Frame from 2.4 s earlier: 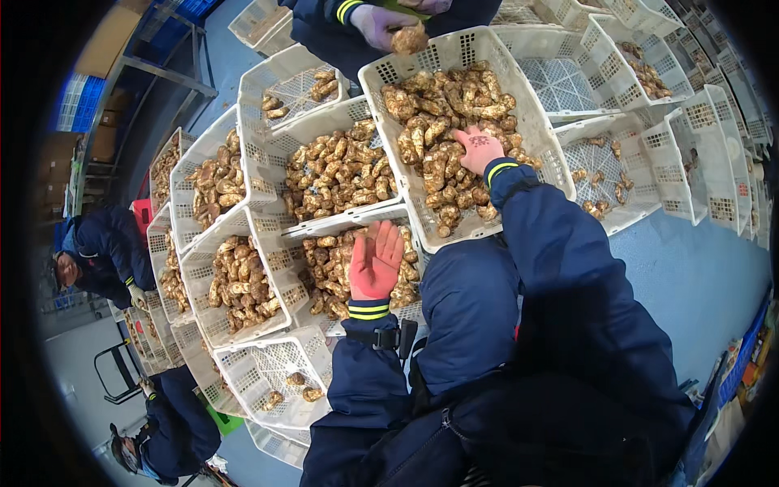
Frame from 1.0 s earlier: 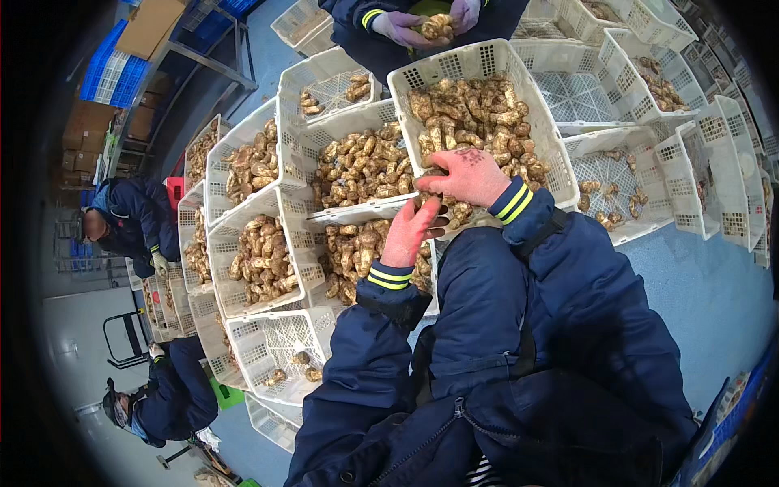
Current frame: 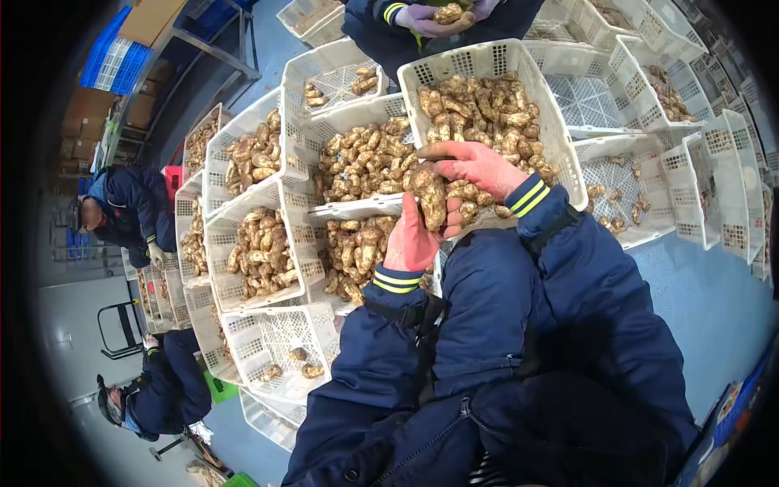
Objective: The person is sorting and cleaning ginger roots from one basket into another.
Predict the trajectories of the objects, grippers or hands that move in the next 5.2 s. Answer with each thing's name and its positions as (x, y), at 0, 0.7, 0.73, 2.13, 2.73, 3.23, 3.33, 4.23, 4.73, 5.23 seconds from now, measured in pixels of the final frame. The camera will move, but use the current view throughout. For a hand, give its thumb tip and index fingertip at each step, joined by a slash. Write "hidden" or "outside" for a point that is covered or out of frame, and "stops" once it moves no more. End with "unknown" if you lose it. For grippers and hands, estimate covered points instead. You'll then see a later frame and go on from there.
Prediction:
brown-capped pale mushroom: hidden hidden hidden hidden (445, 187) (422, 199) (417, 198) (357, 265) hidden hidden
long tan mushroom: hidden hidden hidden hidden hidden hidden hidden hidden (418, 176) (394, 205)
left hand: (407, 196)/(443, 192) (444, 213)/(424, 193) (444, 213)/(423, 192) (376, 215)/(388, 205) (413, 209)/(431, 197) (413, 203)/(431, 207) (409, 204)/(427, 203) (347, 275)/(362, 268) (395, 208)/(421, 201) (389, 206)/(407, 197)
right hand: (439, 164)/(421, 157) (434, 182)/(417, 165) (435, 179)/(419, 164) (494, 195)/(496, 193) (460, 154)/(450, 161) (473, 145)/(474, 136) (477, 146)/(479, 134) (499, 205)/(504, 204) (451, 173)/(441, 156) (453, 169)/(442, 159)

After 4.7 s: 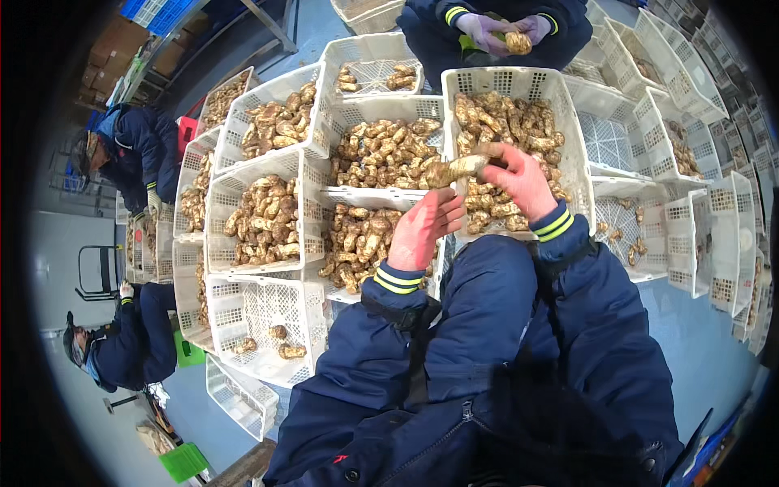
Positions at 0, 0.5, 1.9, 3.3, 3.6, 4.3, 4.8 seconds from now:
long tan mushroom: (453, 170) (423, 193) (414, 185) hidden hidden hidden hidden
left hand: (425, 196)/(447, 197) (420, 192)/(436, 189) (426, 189)/(428, 174) (402, 254)/(403, 254) (405, 236)/(413, 236) (423, 224)/(432, 223) (477, 216)/(480, 211)
right hand: (485, 175)/(478, 158) (487, 171)/(478, 160) (473, 192)/(472, 189) (523, 203)/(524, 197) (550, 191)/(556, 184) (540, 170)/(542, 164) (492, 190)/(479, 181)

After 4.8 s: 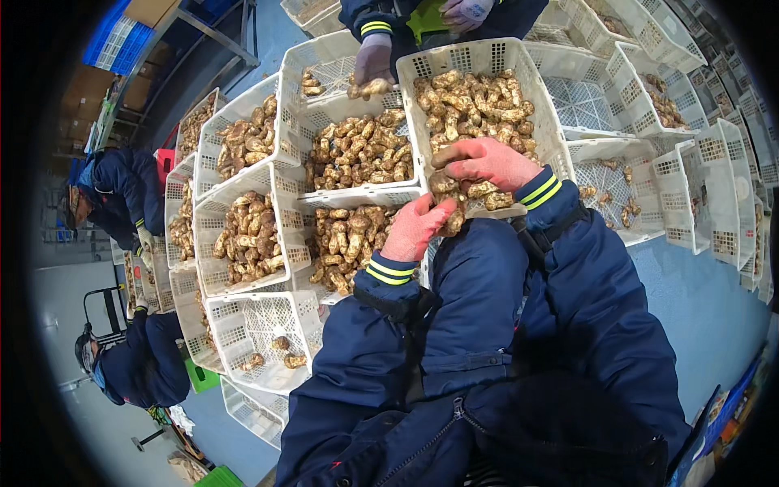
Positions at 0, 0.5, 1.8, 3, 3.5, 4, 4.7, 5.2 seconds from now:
round-capped brown mushroom: (448, 201) (418, 191) (430, 183) (403, 205) hidden hidden hidden hidden
small pale mushroom: hidden hidden hidden hidden hidden (498, 152) (417, 199) (372, 179)
left hand: (445, 203)/(449, 196) (432, 207)/(420, 187) (421, 185)/(435, 189) (408, 207)/(420, 208) (348, 182)/(362, 174) (392, 202)/(400, 194) (405, 199)/(430, 202) (357, 188)/(375, 178)
right hand: (453, 174)/(440, 166) (470, 145)/(461, 143) (448, 181)/(417, 155) (506, 135)/(505, 134) (523, 198)/(523, 184) (495, 159)/(494, 153) (469, 136)/(459, 138) (522, 147)/(523, 147)

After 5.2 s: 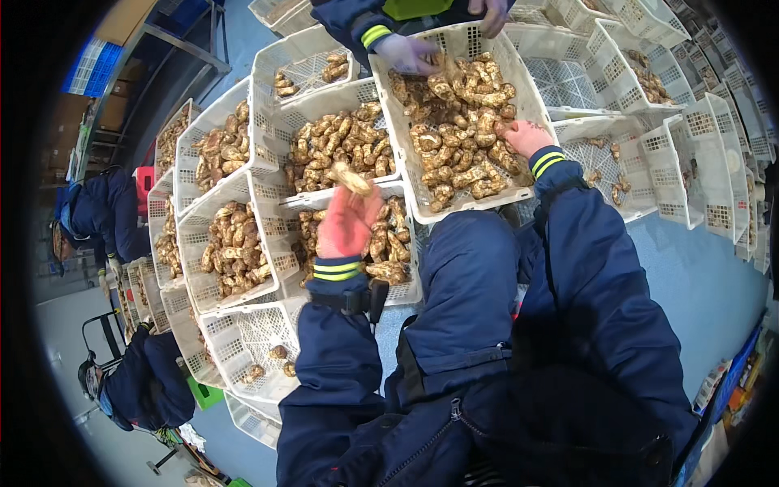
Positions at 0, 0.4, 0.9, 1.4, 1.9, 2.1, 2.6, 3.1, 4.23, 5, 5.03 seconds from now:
large pale-stemmed mushroom: hidden hidden hidden hidden hidden hidden (428, 148) (395, 193) (394, 201) (386, 204) (384, 205)
left hand: (336, 189)/(354, 178) (346, 198)/(365, 187) (354, 203)/(372, 195) (359, 202)/(377, 195) (360, 203)/(380, 194) (364, 202)/(381, 194) (369, 201)/(382, 189) (385, 198)/(406, 196) (391, 214)/(421, 201) (422, 230)/(418, 195) (421, 230)/(417, 195)
right hand: (505, 132)/(507, 132) (494, 148)/(500, 140) (486, 160)/(498, 129) (489, 155)/(498, 135) (492, 160)/(498, 145) (490, 165)/(494, 150) (445, 121)/(432, 117) (419, 138)/(405, 134) (409, 175)/(394, 162) (414, 161)/(403, 152) (415, 161)/(402, 152)

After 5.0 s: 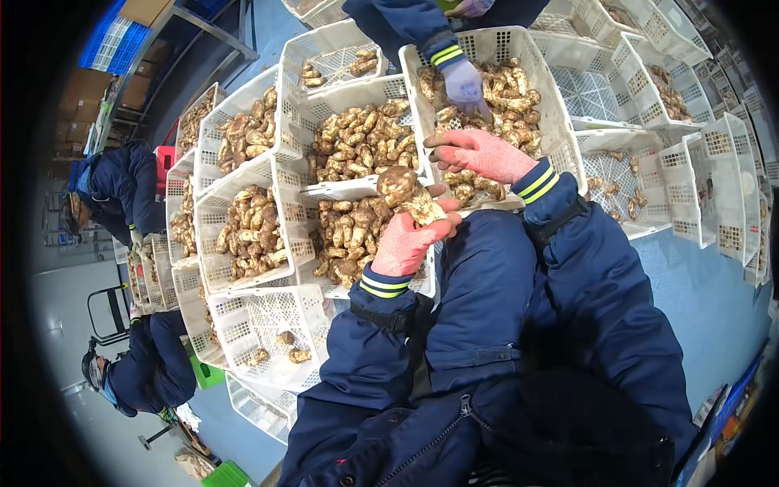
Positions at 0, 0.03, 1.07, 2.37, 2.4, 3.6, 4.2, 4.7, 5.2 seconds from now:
left hand: (444, 224)/(441, 191) (442, 224)/(440, 191) (386, 173)/(393, 173) (402, 179)/(412, 171) (406, 175)/(417, 167) (410, 159)/(432, 135) (410, 147)/(414, 141) (421, 152)/(413, 146) (422, 161)/(419, 149)
right hand: (441, 156)/(429, 148) (441, 156)/(429, 147) (485, 154)/(481, 157) (491, 100)/(492, 97) (491, 97)/(486, 96) (444, 145)/(441, 170) (437, 157)/(446, 170) (450, 149)/(449, 147) (443, 158)/(446, 152)

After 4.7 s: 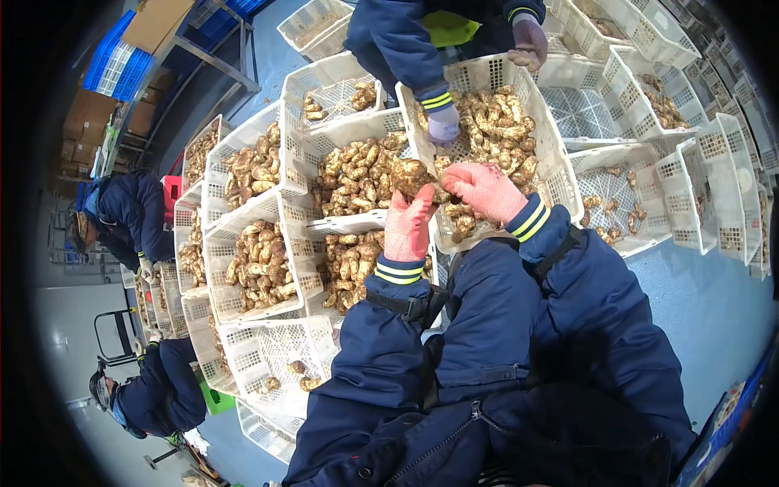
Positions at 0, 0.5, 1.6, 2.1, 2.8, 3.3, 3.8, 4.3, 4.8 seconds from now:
large dirty brown mushroom: (415, 180) (416, 186) (394, 216) (332, 116) hidden hidden hidden hidden hidden
small brown mushroom: hidden hidden hidden hidden hidden hidden hidden (491, 166) (427, 204)
left hand: (421, 190)/(413, 184) (422, 199)/(419, 187) (392, 215)/(398, 216) (321, 137)/(329, 130) (401, 217)/(415, 210) (411, 219)/(421, 212) (416, 220)/(425, 214) (420, 216)/(421, 205) (438, 212)/(437, 210)
right hand: (447, 188)/(447, 184) (441, 196)/(444, 189) (483, 174)/(484, 168) (493, 172)/(498, 169) (492, 186)/(490, 175) (500, 183)/(498, 167) (493, 189)/(488, 176) (487, 176)/(489, 169) (453, 171)/(448, 176)

